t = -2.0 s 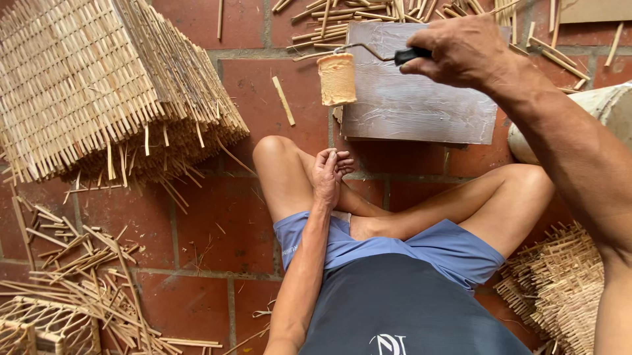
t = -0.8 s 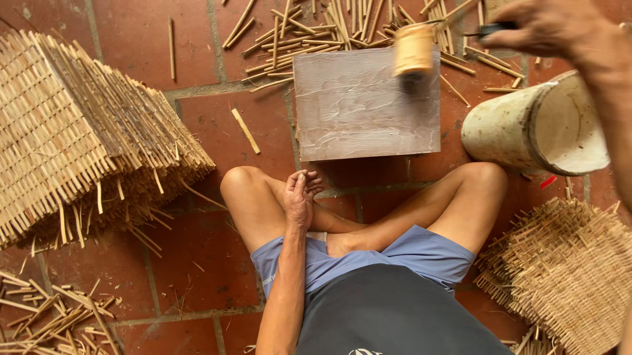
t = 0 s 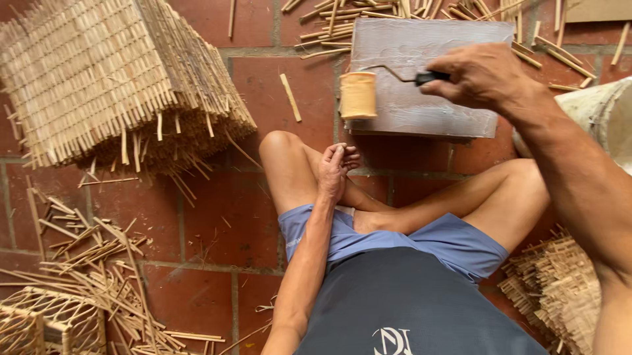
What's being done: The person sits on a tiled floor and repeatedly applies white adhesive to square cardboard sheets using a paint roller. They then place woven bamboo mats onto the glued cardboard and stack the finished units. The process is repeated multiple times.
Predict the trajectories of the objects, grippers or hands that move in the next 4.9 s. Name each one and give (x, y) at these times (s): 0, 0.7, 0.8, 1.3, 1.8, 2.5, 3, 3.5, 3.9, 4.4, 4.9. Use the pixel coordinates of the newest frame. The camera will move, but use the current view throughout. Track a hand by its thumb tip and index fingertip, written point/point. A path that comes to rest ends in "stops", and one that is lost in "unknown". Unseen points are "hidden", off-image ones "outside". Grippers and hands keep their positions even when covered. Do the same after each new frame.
paint roller with black handle: (358, 96) (392, 105) (352, 111) (545, 132) outside (613, 160) stops
woven bamboo mat: (575, 306) (575, 306) (575, 306) (575, 306) (575, 306) outside outside outside outside (620, 221) (448, 68)
left hand: (340, 144)/(345, 140) (343, 143)/(349, 140) (343, 143)/(348, 139) (343, 145)/(350, 143) (348, 153)/(348, 154) (335, 164)/(337, 164) (339, 170)/(340, 169) (338, 169)/(339, 169) (401, 200)/(406, 196) (408, 186)/(418, 175) (341, 98)/(338, 87)
right hand: (427, 91)/(432, 73) (460, 111)/(464, 94) (419, 114)/(420, 96) outside (617, 230)/outside outside outside outside outside (630, 254)/outside (494, 94)/(502, 76)

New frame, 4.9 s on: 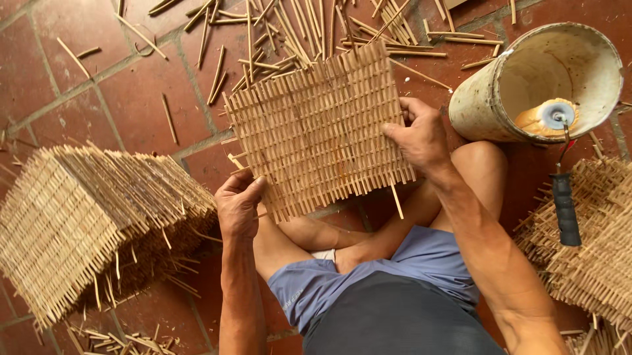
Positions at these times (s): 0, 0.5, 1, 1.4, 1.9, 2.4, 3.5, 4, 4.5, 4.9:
woven bamboo mat: (318, 133) (317, 124) (320, 129) (319, 134) (321, 132) (323, 127) (355, 102) (356, 101) (337, 112) (344, 156)
left hand: (260, 179)/(256, 169) (263, 163)/(260, 157) (260, 165)/(259, 160) (261, 167)/(258, 162) (263, 168)/(261, 163) (267, 163)/(266, 159) (265, 143)/(265, 140) (269, 149)/(260, 139) (263, 159)/(254, 146) (270, 193)/(274, 189)
right hand: (384, 125)/(387, 105) (385, 112)/(400, 86) (407, 120)/(400, 112) (409, 125)/(397, 115) (411, 124)/(400, 111) (400, 119)/(403, 118) (414, 100)/(413, 93) (419, 102)/(411, 94) (402, 115)/(404, 113) (402, 165)/(405, 160)

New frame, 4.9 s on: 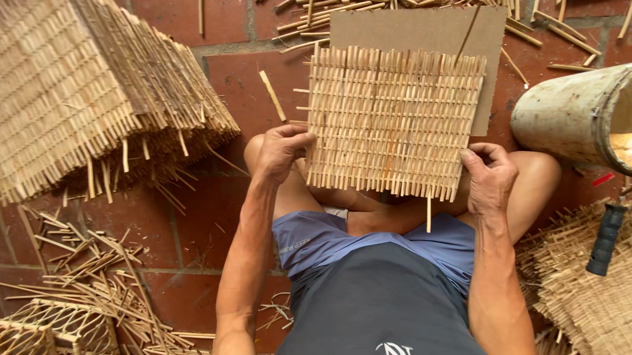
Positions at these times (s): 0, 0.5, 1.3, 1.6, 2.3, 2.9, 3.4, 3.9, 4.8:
woven bamboo mat: (393, 120) (397, 116) (383, 125) (380, 123) (389, 137) (389, 129) (348, 102) outside outside
cardboard sheet: hidden hidden hidden hidden (433, 136) (473, 122) hidden hidden hidden
left hand: (311, 134)/(314, 131) (311, 136)/(313, 130) (303, 146)/(303, 140) (301, 146)/(299, 140) (294, 146)/(298, 138) (300, 139)/(304, 133) (245, 148)/(247, 136) outside outside
right hand: (465, 150)/(468, 146) (455, 151)/(461, 151) (448, 155)/(457, 151) (448, 159)/(457, 154) (461, 176)/(458, 174) (464, 161)/(465, 152) (442, 108)/(444, 105) outside (93, 27)/(90, 16)

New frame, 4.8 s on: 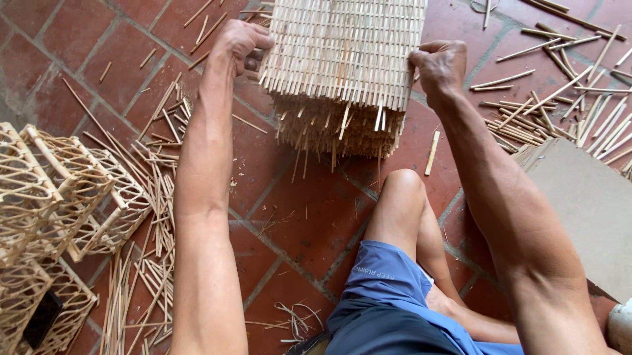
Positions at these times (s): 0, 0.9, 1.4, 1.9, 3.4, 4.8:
woven bamboo mat: (344, 44) (344, 48) (344, 44) (339, 46) (323, 64) (323, 64)
right hand: (410, 53)/(413, 46) (410, 53)/(401, 44) (407, 50)/(401, 49) (408, 54)/(400, 52) outside outside

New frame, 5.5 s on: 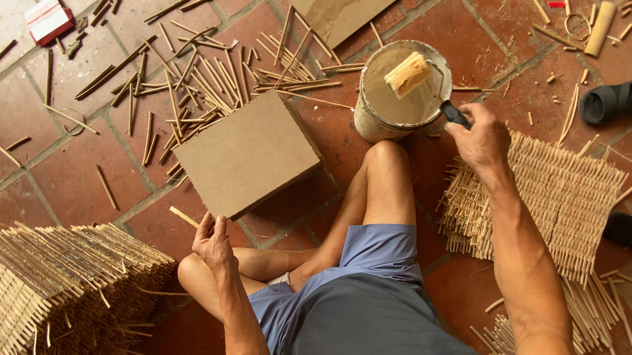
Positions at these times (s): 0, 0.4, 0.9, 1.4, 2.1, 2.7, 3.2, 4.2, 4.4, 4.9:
paint roller with black handle: (408, 75) (425, 64) (420, 50) (240, 116) (218, 151) (223, 130) (282, 106) (226, 175) (267, 130) (216, 111)
left hand: (220, 217)/(210, 211) (222, 214)/(212, 206) (223, 211)/(215, 202) (225, 202)/(213, 196) (224, 205)/(211, 199) (223, 205)/(211, 199) (224, 206)/(213, 200) (220, 208)/(219, 201) stops
right hand: (453, 125)/(461, 115) (463, 124)/(455, 121) (455, 119)/(448, 119) (308, 112)/(303, 97) (264, 111)/(258, 101) (266, 93)/(265, 84) (324, 83)/(320, 75) (274, 134)/(270, 128) (306, 99)/(307, 96) (253, 75)/(253, 74)

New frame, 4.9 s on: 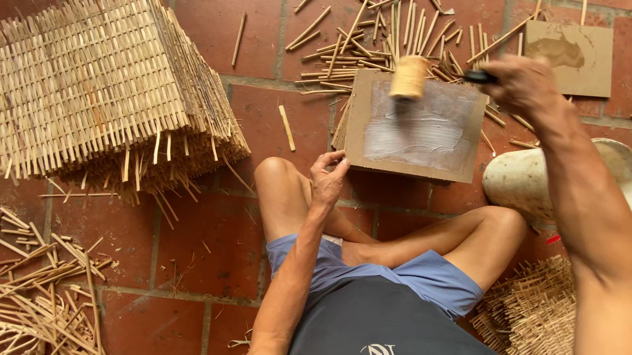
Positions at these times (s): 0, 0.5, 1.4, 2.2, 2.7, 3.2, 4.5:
paint roller with black handle: (409, 78) (470, 93) (453, 112) (377, 123) (464, 146) (356, 135) (489, 185)
left hand: (346, 160)/(344, 152) (346, 163)/(344, 155) (346, 163)/(343, 158) (332, 176)/(334, 172) (333, 182)/(336, 177) (334, 185)/(336, 180) (338, 187)/(340, 181)
right hand: (481, 81)/(478, 79) (548, 95)/(544, 85) (529, 113)/(536, 113) (452, 126)/(450, 116) (536, 159)/(538, 147) (428, 144)/(425, 129) (567, 208)/(574, 198)

